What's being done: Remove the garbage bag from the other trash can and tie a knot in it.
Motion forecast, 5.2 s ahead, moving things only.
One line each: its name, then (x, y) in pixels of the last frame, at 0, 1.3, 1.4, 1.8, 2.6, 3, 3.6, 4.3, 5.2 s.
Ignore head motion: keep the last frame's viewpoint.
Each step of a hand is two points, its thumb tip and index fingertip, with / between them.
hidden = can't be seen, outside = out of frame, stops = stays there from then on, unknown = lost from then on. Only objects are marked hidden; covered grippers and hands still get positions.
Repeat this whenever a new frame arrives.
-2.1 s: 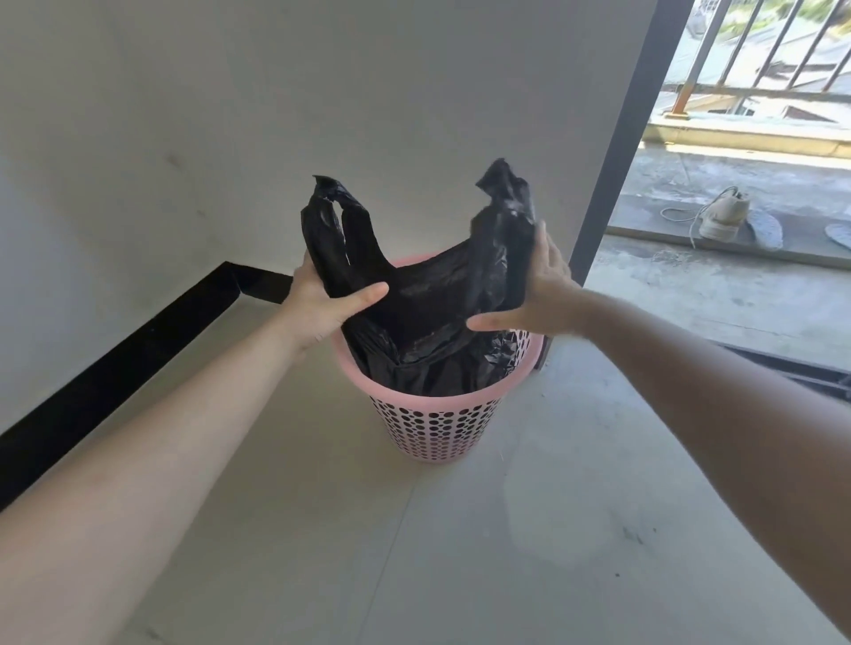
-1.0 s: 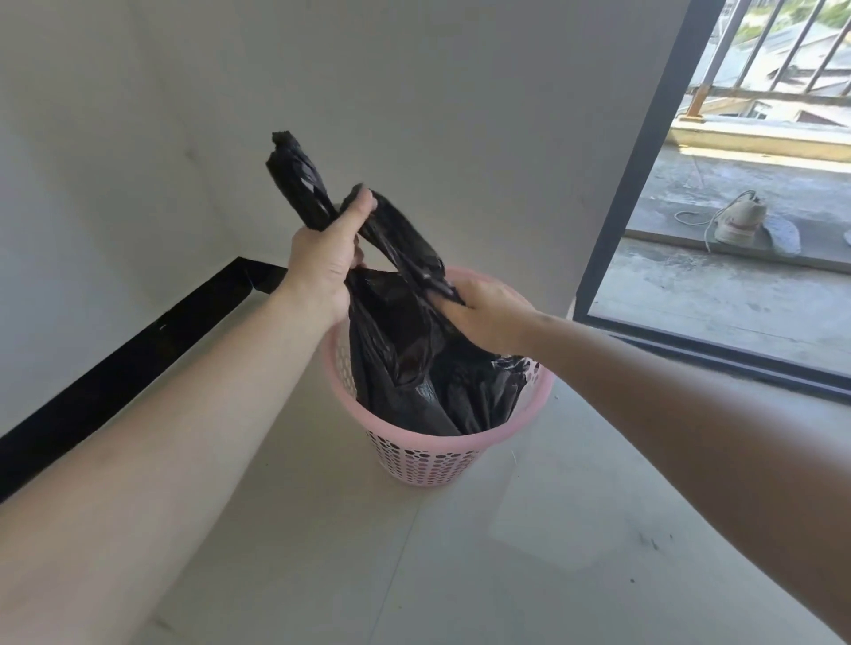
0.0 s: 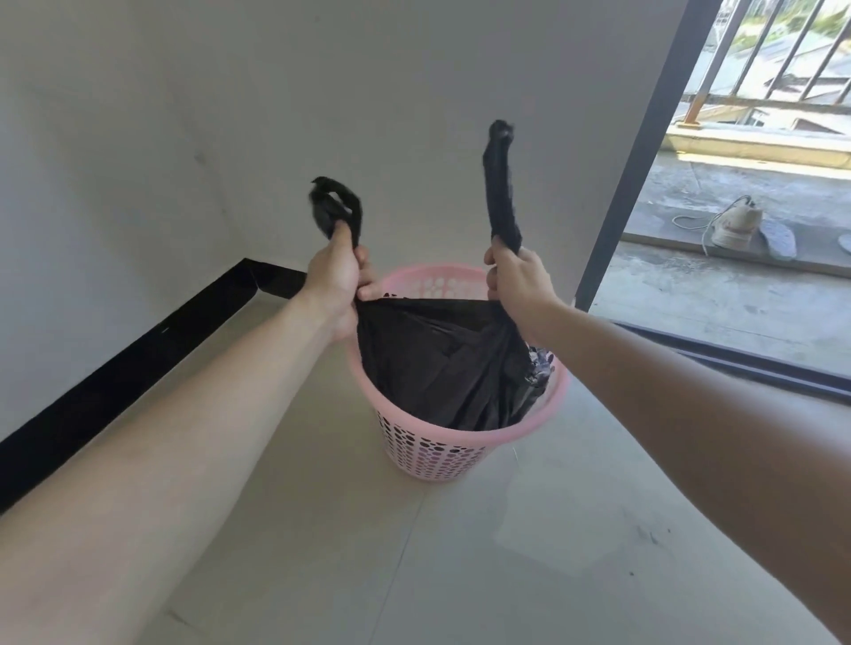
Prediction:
filled black garbage bag: (441, 359) (426, 382) (428, 384) (437, 376) (428, 373) (429, 377) (424, 367) (440, 379) (447, 406)
left hand: (343, 223)/(355, 252) (398, 275)/(405, 296) (400, 274)/(404, 301) (412, 276)/(404, 313) (385, 291)/(381, 280) (384, 284)/(380, 276) (377, 273)/(374, 263) (322, 322)/(332, 312) (397, 314)/(404, 318)
right hand: (495, 239)/(488, 264) (421, 340)/(442, 338) (419, 343)/(439, 330) (417, 222)/(416, 233) (411, 320)/(417, 289) (419, 292)/(430, 306) (419, 260)/(410, 292) (560, 281)/(542, 277) (471, 284)/(499, 306)

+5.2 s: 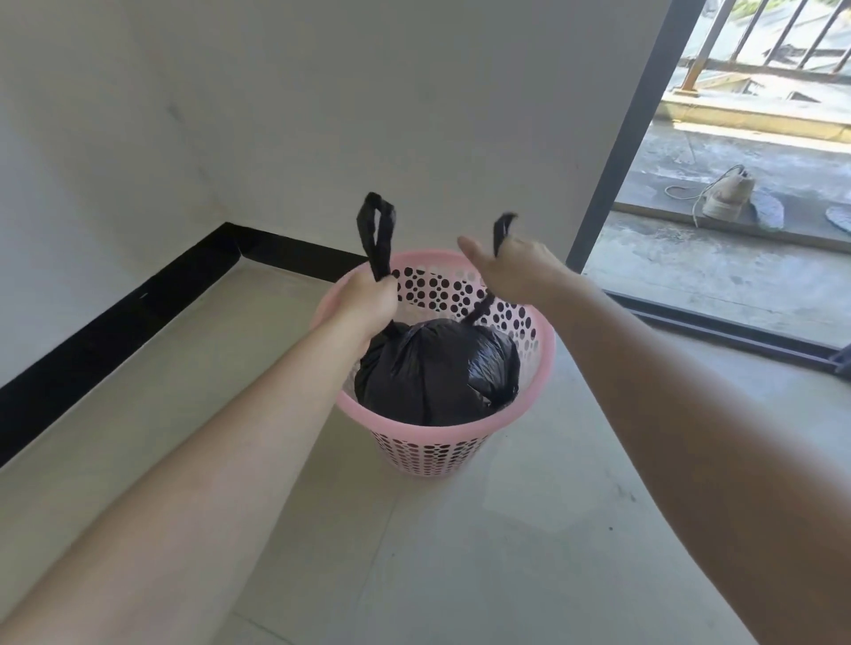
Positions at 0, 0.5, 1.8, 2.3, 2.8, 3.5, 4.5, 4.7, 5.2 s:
filled black garbage bag: (436, 370) (446, 369) (429, 377) (431, 377) (434, 392) (468, 384) (445, 375) stops
left hand: (386, 276)/(393, 281) (402, 291)/(411, 308) (411, 295)/(414, 295) (409, 294)/(399, 294) (401, 294)/(408, 318) (396, 261)/(412, 282) (428, 322)/(395, 315) (402, 314)/(380, 317) (389, 305)/(383, 312)
right hand: (463, 244)/(490, 269) (475, 261)/(481, 241) (428, 293)/(439, 312) (425, 292)/(424, 307) (443, 220)/(430, 279) (504, 188)/(483, 189) (453, 313)/(436, 303) (441, 323)/(437, 318) (439, 326)/(416, 321)

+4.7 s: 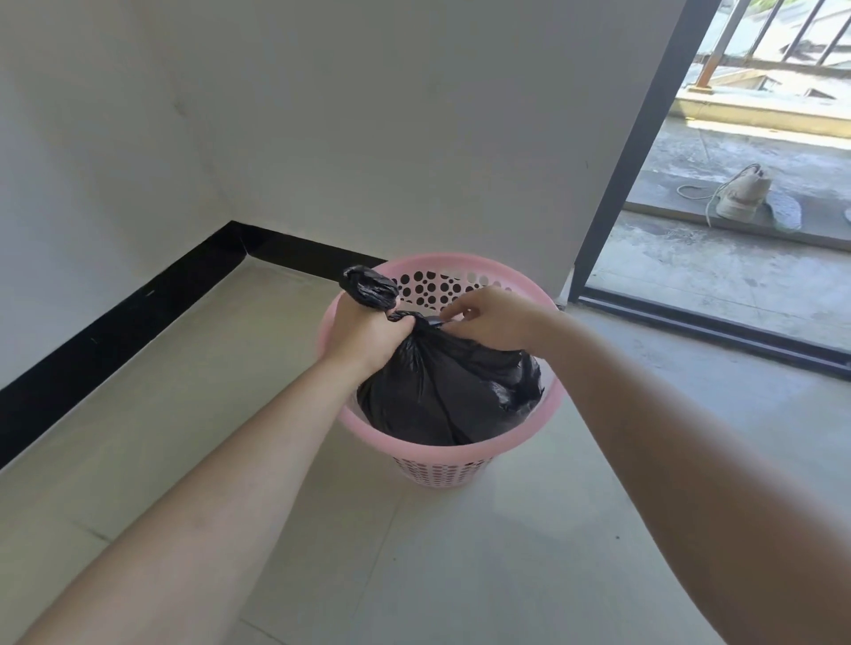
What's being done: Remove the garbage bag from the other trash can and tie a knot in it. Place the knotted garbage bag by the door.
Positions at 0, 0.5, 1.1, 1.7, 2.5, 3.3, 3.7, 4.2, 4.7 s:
filled black garbage bag: (445, 383) (448, 381) (445, 375) (445, 381) (450, 381) (436, 357) (444, 347) hidden hidden
left hand: (405, 316)/(383, 320) (392, 307)/(386, 314) (412, 303)/(420, 286) (418, 312)/(414, 303) (386, 275)/(385, 305) (381, 248)/(390, 276) (391, 233)/(396, 267) unknown
right hand: (445, 326)/(442, 320) (443, 329)/(419, 324) (434, 324)/(438, 319) (443, 289)/(433, 293) (499, 319)/(496, 322) (482, 289)/(477, 280) (476, 266)/(478, 267) unknown

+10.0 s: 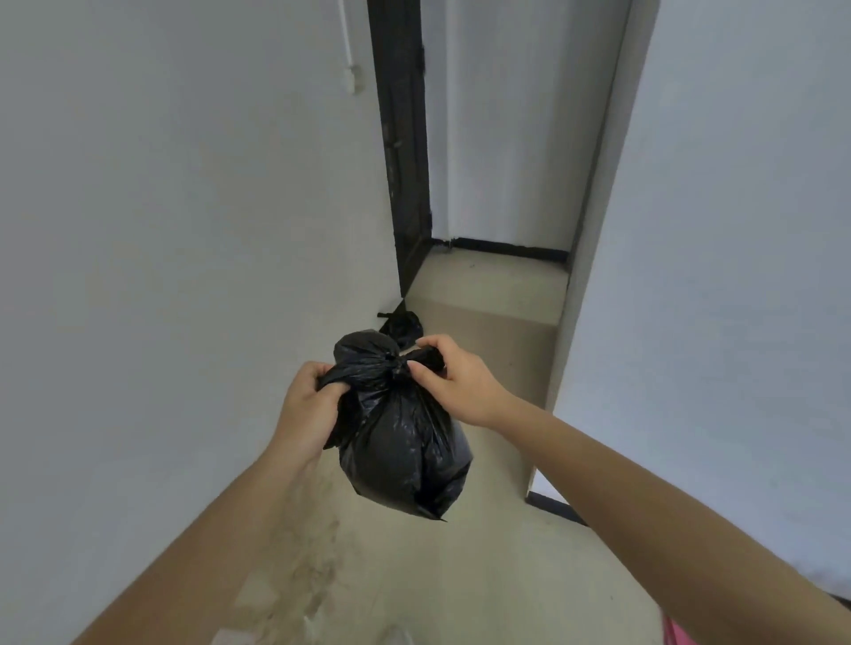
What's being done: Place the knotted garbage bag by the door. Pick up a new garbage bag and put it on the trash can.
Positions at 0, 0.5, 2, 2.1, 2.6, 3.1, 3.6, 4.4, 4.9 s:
filled black garbage bag: (399, 432) (380, 265) (393, 334) (389, 335) (375, 334) (375, 334) (375, 334) hidden hidden
left hand: (346, 379)/(347, 374) (357, 236)/(357, 235) (378, 327)/(381, 325) (377, 326)/(379, 324) (375, 302)/(370, 302) (330, 194)/(320, 185) (228, 164)/(199, 143) unknown
right hand: (409, 363)/(416, 345) (392, 232)/(396, 232) (399, 326)/(400, 328) (397, 326)/(398, 328) (397, 299)/(399, 298) (348, 188)/(345, 179) (241, 150)/(222, 127) outside unknown

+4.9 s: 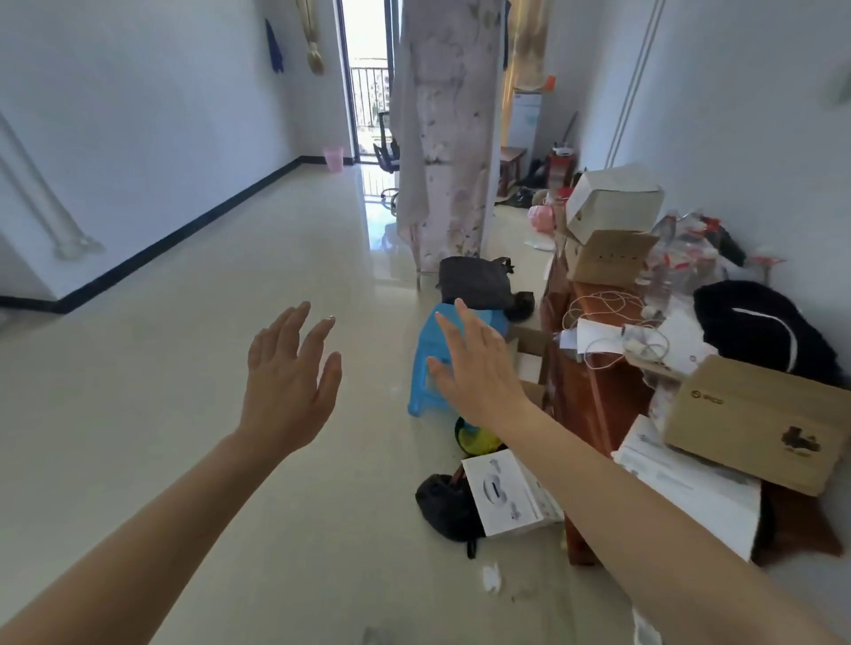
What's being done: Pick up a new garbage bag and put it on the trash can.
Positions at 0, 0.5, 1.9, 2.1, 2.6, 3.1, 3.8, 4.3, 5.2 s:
empty black garbage bag: (475, 282) (475, 282) (475, 282) (475, 282) (475, 282) (472, 257) (456, 178) (378, 163) (317, 135)
left hand: (333, 355)/(325, 326) (332, 199)/(331, 190) (445, 182)/(453, 185) (461, 198)/(469, 201) (464, 258)/(473, 258) (460, 245)/(462, 247) (438, 167)/(439, 159) (350, 163)/(353, 159) (305, 126)/(305, 113)
right hand: (432, 356)/(443, 312) (398, 227)/(409, 211) (461, 209)/(474, 213) (476, 223)/(488, 229) (471, 270)/(483, 276) (463, 257)/(467, 258) (469, 174)/(481, 173) (394, 161)/(398, 167) (324, 122)/(325, 120)

